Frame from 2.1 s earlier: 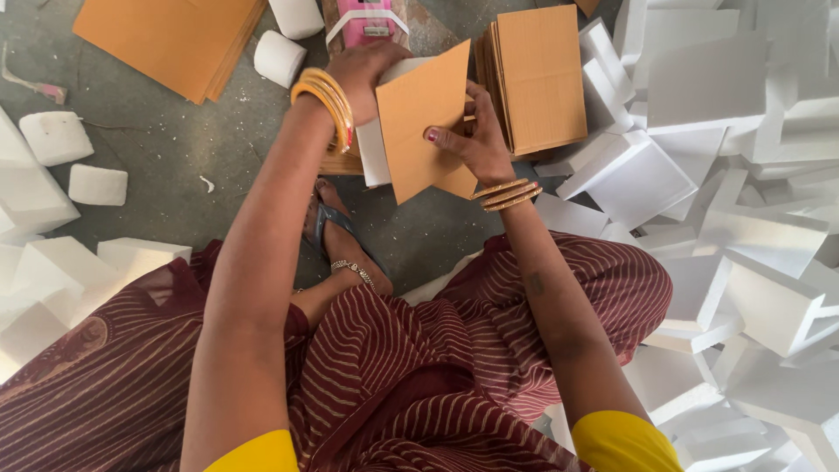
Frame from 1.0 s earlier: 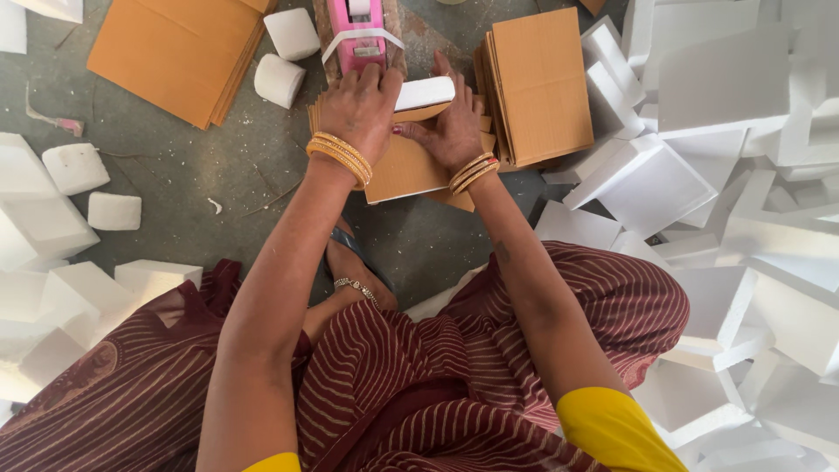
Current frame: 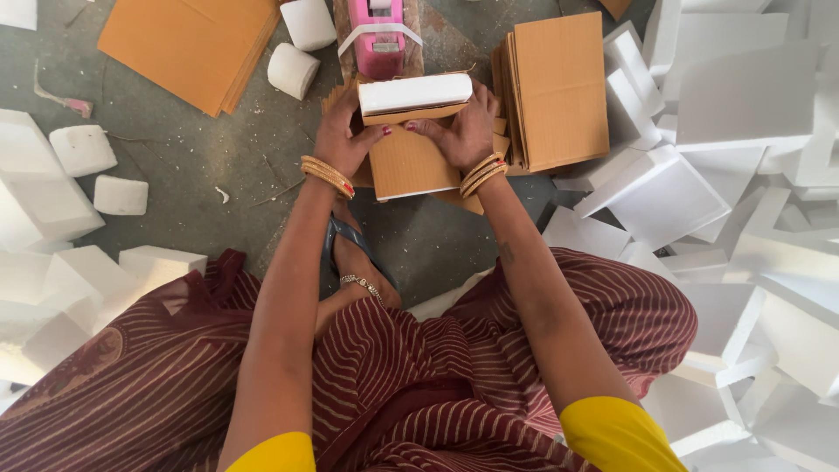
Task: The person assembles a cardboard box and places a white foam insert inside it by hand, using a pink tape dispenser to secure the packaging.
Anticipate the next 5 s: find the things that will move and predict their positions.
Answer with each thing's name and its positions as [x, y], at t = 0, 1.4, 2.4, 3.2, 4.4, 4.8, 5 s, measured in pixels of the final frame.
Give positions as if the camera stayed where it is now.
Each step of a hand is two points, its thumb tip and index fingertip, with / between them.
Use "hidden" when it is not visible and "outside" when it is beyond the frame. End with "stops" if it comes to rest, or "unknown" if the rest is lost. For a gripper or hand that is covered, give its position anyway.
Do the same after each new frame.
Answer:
white L-shaped foam insert: [414, 94] [405, 102] [409, 93] [411, 100] [416, 113] stops
folded brown cardboard sheet: [413, 155] [406, 155] [398, 164] [403, 162] [409, 163] stops
left hand: [387, 130]/[375, 91] [382, 122]/[376, 85] [381, 122]/[378, 82] [391, 130]/[375, 84] [407, 132]/[387, 96] stops
right hand: [407, 128]/[429, 93] [446, 104]/[433, 76] [411, 134]/[411, 134] [403, 127]/[437, 93] [404, 47]/[411, 12] [400, 65]/[407, 15] [403, 71]/[407, 24]

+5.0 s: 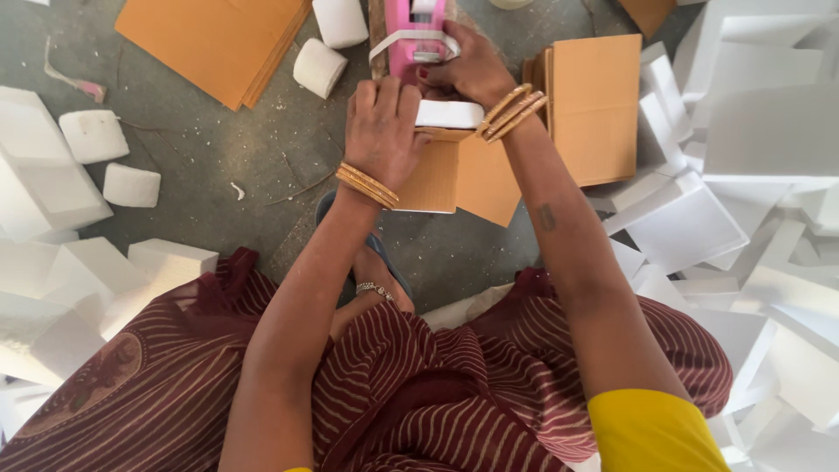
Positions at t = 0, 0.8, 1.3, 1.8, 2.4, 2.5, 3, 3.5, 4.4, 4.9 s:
white L-shaped foam insert: [442, 114] [437, 150] [440, 131] [440, 121] [394, 62] [419, 98] [391, 109] [434, 111] [432, 94] [434, 90]
folded brown cardboard sheet: [430, 173] [425, 189] [431, 181] [422, 176] [374, 118] [382, 133] [393, 146] [426, 164] [415, 154] [417, 152]
left hand: [427, 140]/[416, 96] [419, 147]/[411, 122] [428, 147]/[414, 112] [407, 136]/[412, 106] [359, 128]/[322, 118] [372, 144]/[349, 135] [428, 196]/[418, 174] [415, 136]/[402, 86] [406, 111]/[400, 84] [403, 128]/[402, 78]
right hand: [426, 75]/[433, 29] [430, 121]/[451, 43] [473, 136]/[493, 73] [419, 150]/[445, 104] [426, 180]/[466, 120] [422, 180]/[453, 116] [428, 131]/[416, 95] [456, 85]/[452, 54] [426, 137]/[425, 134] [424, 120]/[461, 121]

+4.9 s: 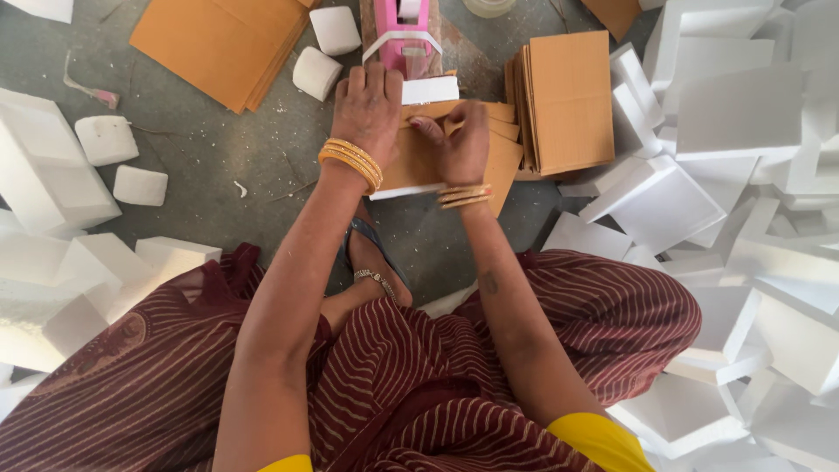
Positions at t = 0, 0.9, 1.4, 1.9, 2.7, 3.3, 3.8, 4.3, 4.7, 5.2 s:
white L-shaped foam insert: [422, 90] [422, 116] [421, 112] [421, 109] [426, 133] [428, 140] [428, 123] [428, 117] [401, 94] [401, 110]
folded brown cardboard sheet: [409, 151] [420, 161] [419, 160] [418, 161] [420, 174] [421, 182] [414, 174] [412, 170] [406, 147] [416, 152]
left hand: [394, 128]/[391, 81] [411, 139]/[396, 96] [410, 137]/[396, 90] [409, 138]/[396, 94] [418, 141]/[404, 113] [421, 149]/[406, 116] [401, 134]/[404, 99] [392, 136]/[403, 97] [380, 160]/[337, 122] [401, 155]/[368, 76]
right hand: [414, 120]/[449, 120] [412, 63]/[425, 25] [410, 69]/[422, 26] [409, 83]/[408, 41] [413, 100]/[416, 63] [418, 120]/[445, 49] [421, 153]/[466, 74] [401, 146]/[425, 100] [434, 160]/[449, 127] [434, 147]/[446, 108]

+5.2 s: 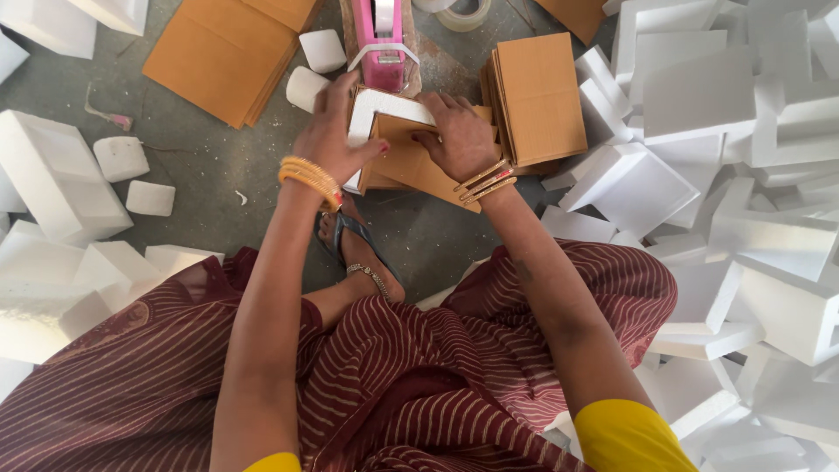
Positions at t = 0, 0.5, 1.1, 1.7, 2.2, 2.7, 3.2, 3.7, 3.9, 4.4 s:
white L-shaped foam insert: [380, 105] [403, 115] [399, 92] [404, 90] [406, 110] [403, 117] [405, 116] [404, 115] [404, 119] [410, 155]
folded brown cardboard sheet: [397, 142] [403, 136] [392, 117] [403, 117] [404, 129] [401, 132] stops
left hand: [384, 145]/[349, 76] [386, 129]/[374, 87] [380, 113]/[366, 79] [383, 111]/[369, 78] [382, 124]/[371, 86] [385, 135]/[372, 99] [385, 131]/[373, 95] [387, 134]/[374, 96] [385, 139]/[372, 103] [389, 164]/[381, 130]
right hand: [414, 137]/[420, 101] [426, 61]/[423, 64] [408, 116]/[405, 112] [402, 121]/[414, 136] [403, 135]/[427, 103] [408, 65]/[411, 37] [388, 65]/[395, 32] [389, 83]/[390, 56] [392, 99]/[390, 53] [399, 123]/[409, 77]

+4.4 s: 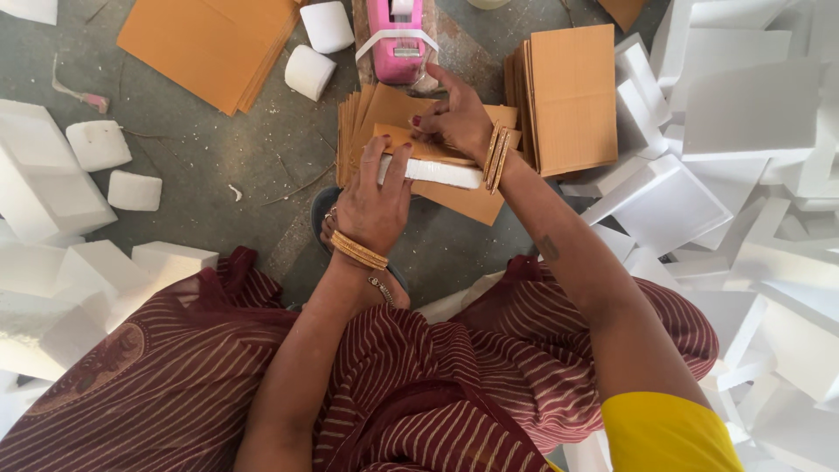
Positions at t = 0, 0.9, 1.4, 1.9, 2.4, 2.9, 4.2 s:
white L-shaped foam insert: [433, 172] [434, 190] [433, 187] [432, 190] [432, 190] [433, 193] [441, 37]
folded brown cardboard sheet: [426, 149] [429, 160] [432, 155] [430, 158] [430, 157] [426, 159] [442, 119]
left hand: [409, 179]/[402, 143] [404, 186]/[408, 159] [402, 185]/[404, 156] [402, 187]/[407, 159] [399, 186]/[405, 159] [400, 185]/[407, 159] [395, 129]/[375, 92]
right hand: [417, 123]/[430, 67] [432, 130]/[439, 68] [455, 164]/[469, 135] [483, 167]/[478, 140] [473, 209]/[466, 136] [418, 141]/[418, 130] [498, 167]/[500, 119]

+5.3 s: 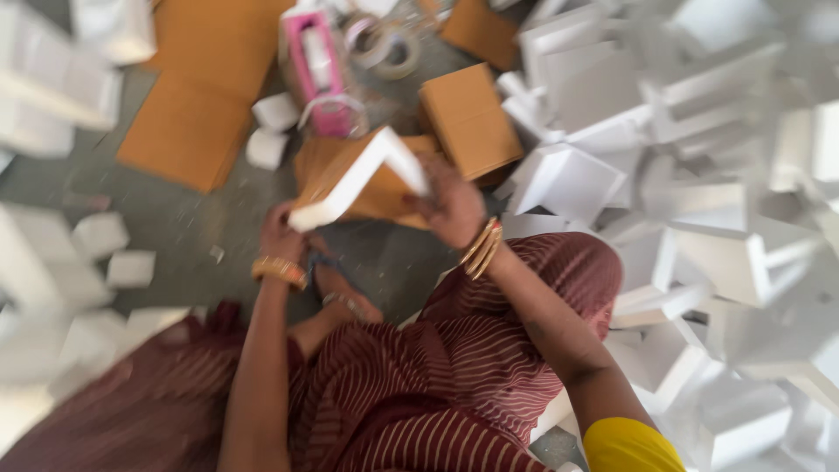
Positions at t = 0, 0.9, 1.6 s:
left hand: [308, 218]/[297, 205] [331, 217]/[318, 207] [314, 241]/[314, 236]
right hand: [404, 202]/[416, 156] outside [426, 275]/[416, 246]

